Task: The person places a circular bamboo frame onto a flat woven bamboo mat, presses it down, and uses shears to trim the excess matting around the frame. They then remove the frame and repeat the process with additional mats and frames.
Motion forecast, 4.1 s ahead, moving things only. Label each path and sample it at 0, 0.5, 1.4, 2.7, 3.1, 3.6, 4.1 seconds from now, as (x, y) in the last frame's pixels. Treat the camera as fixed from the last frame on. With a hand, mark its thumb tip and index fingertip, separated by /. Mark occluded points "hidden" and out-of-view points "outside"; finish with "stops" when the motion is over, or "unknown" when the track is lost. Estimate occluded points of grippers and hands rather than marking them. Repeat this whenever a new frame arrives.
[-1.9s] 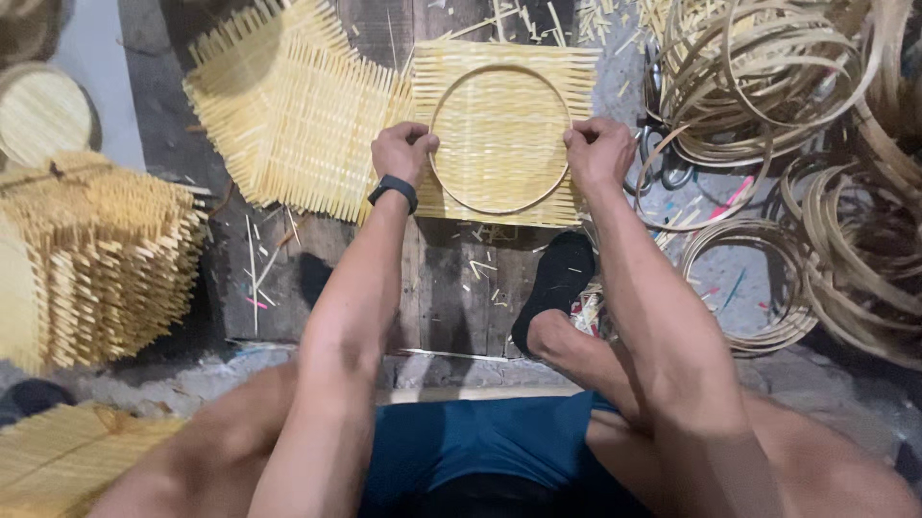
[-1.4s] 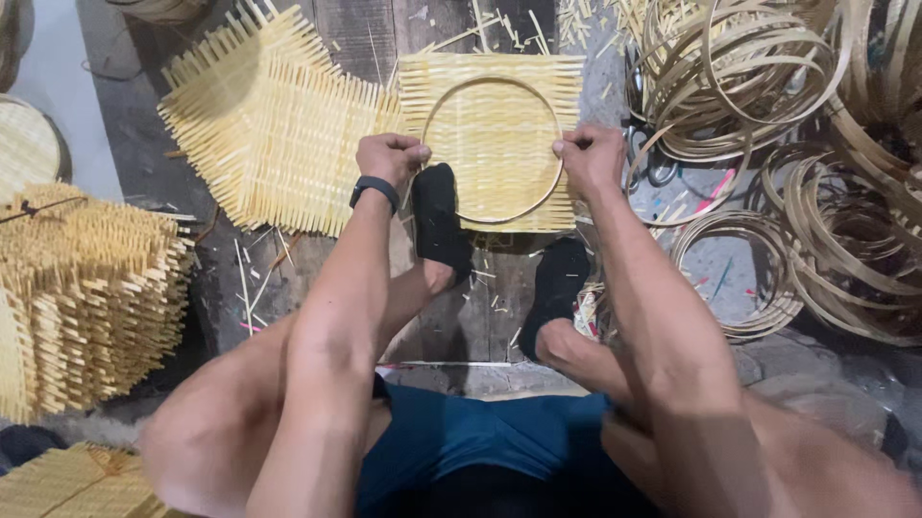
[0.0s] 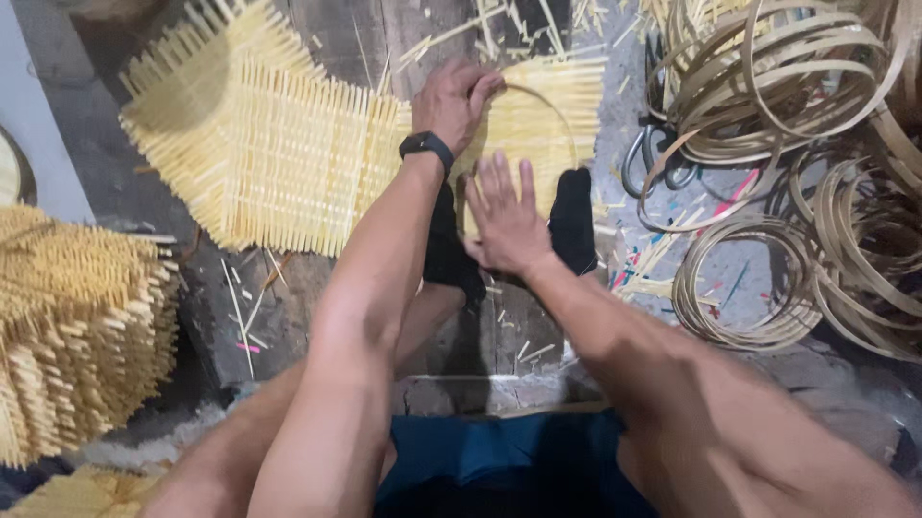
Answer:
thin bamboo hoop: (516, 161) (508, 174) (508, 179) (510, 189) (513, 187) (509, 214) (498, 210)
woven bamboo mat: (516, 151) (508, 174) (508, 179) (514, 186) (518, 182) (508, 212) (499, 210)
round wooden mold with block handle: hidden hidden hidden hidden hidden (512, 202) (494, 209)
left hand: (499, 78)/(492, 81) (504, 74)/(501, 79) (512, 84)/(488, 108) (510, 114)/(495, 87) (519, 117)/(498, 88) (504, 262)/(515, 241) (492, 243)/(453, 193)
right hand: (465, 238)/(470, 176) (537, 99)/(540, 82) (559, 99)/(547, 120) (461, 268)/(455, 212) (467, 250)/(460, 211) (722, 218)/(738, 209) (671, 112)/(674, 78)

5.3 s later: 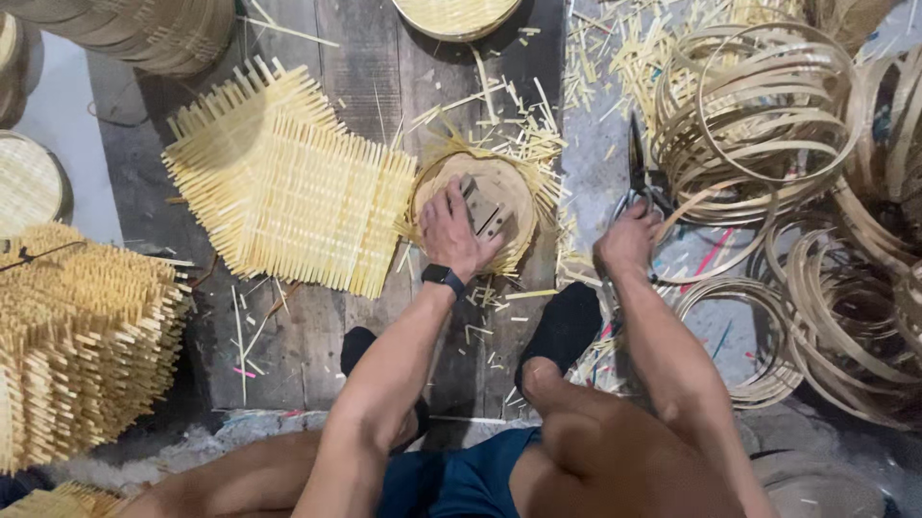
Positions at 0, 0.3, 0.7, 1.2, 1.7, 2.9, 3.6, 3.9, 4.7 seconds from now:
thin bamboo hoop: (474, 210) (490, 211) (489, 215) (492, 213) (492, 214) (494, 214) (487, 212) (492, 214) (492, 221)
round wooden mold with block handle: (477, 210) (494, 213) (492, 215) (496, 214) (497, 217) (493, 217) (487, 212) (493, 214) (495, 221)
large metal shears: (641, 184) (624, 205) (609, 223) (582, 201) (570, 189) (568, 189) (567, 189) (556, 181) (551, 185)
left hand: (499, 235)/(456, 174) (507, 252)/(473, 180) (497, 253)/(476, 178) (522, 237)/(483, 178) (503, 262)/(508, 188) (508, 260)/(519, 206) (521, 228)/(467, 174) (520, 246)/(487, 178) (495, 267)/(517, 197)
right hand: (614, 232)/(647, 202) (605, 233)/(629, 223) (592, 234)/(621, 227) (595, 217)/(614, 208) (578, 217)/(609, 196) (581, 201)/(604, 189) (590, 209)/(608, 205) (573, 207)/(596, 179) (569, 208)/(590, 181)

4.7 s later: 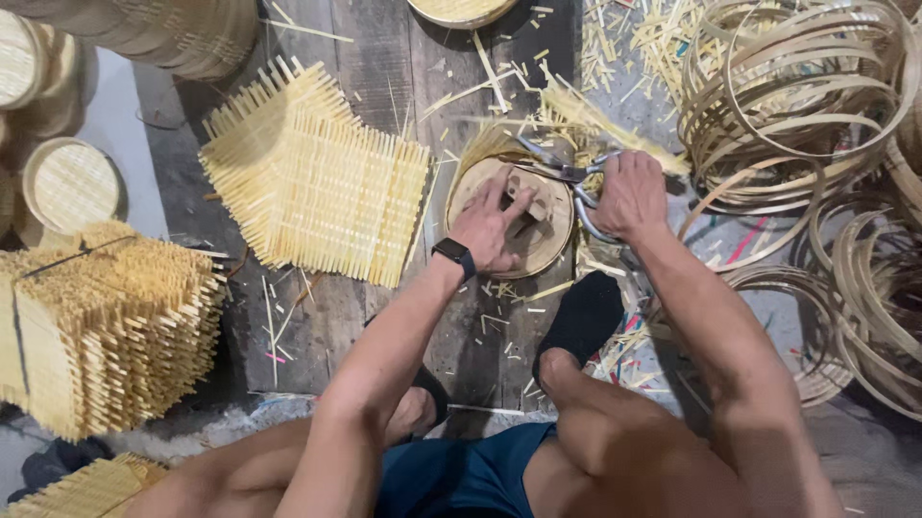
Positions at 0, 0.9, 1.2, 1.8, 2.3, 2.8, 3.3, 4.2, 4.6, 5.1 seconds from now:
thin bamboo hoop: (510, 214) (509, 218) (509, 224) (502, 224) (517, 226) (518, 223) (513, 221) (515, 213) (507, 202) (525, 194)
woven bamboo mat: (510, 211) (509, 218) (509, 224) (502, 224) (517, 226) (518, 223) (513, 221) (515, 213) (504, 199) (523, 190)
round wooden mold with block handle: (513, 214) (509, 219) (509, 225) (504, 227) (517, 230) (518, 227) (513, 223) (515, 211) (519, 213) (541, 213)
large metal shears: (572, 176) (586, 179) (580, 179) (633, 167) (624, 162) stops
left hand: (513, 261)/(535, 189) (536, 249)/(534, 195) (525, 265)/(544, 209) (510, 198)/(469, 158) (522, 169)/(520, 163) (521, 166)/(519, 160) (457, 208)/(449, 209) (488, 253)/(490, 258) (471, 245)/(466, 235) (497, 197)/(498, 177)
right hand: (593, 200)/(615, 171) (607, 196)/(622, 180) (610, 201)/(627, 183) (598, 188)/(643, 192) (569, 221)/(576, 223) (571, 218)/(579, 222) (570, 240)/(575, 241) (565, 241)/(562, 251) (556, 241)/(583, 206) (531, 228)/(561, 199)

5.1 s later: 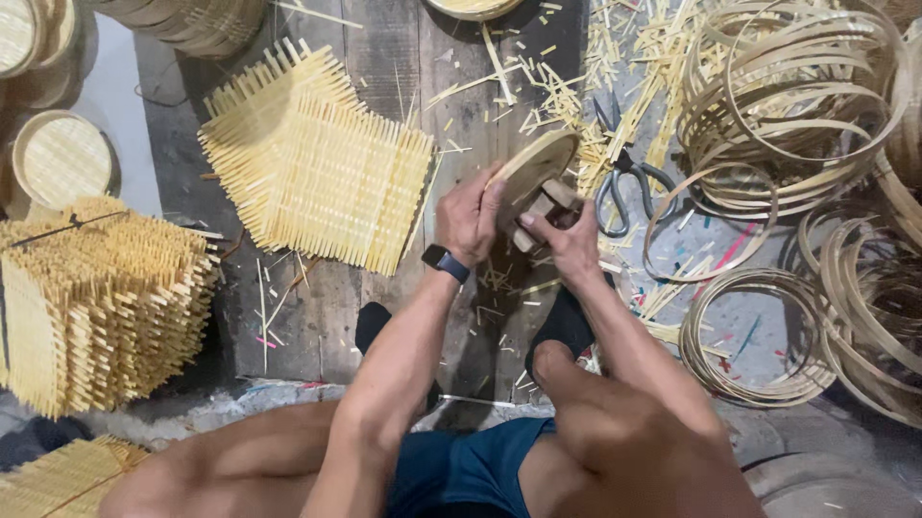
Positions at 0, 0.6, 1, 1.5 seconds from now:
thin bamboo hoop: (527, 180) (405, 171) (436, 187) (493, 189)
woven bamboo mat: (526, 176) (405, 171) (436, 187) (493, 189)
round wooden mold with block handle: (542, 201) (524, 203) (540, 226) hidden
left hand: (499, 184)/(500, 166) (313, 142)/(336, 177) (357, 145)/(382, 159) (465, 146)/(454, 140)
right hand: (529, 219)/(559, 193) (557, 222)/(541, 217) (566, 251)/(583, 224) (578, 254)/(564, 256)

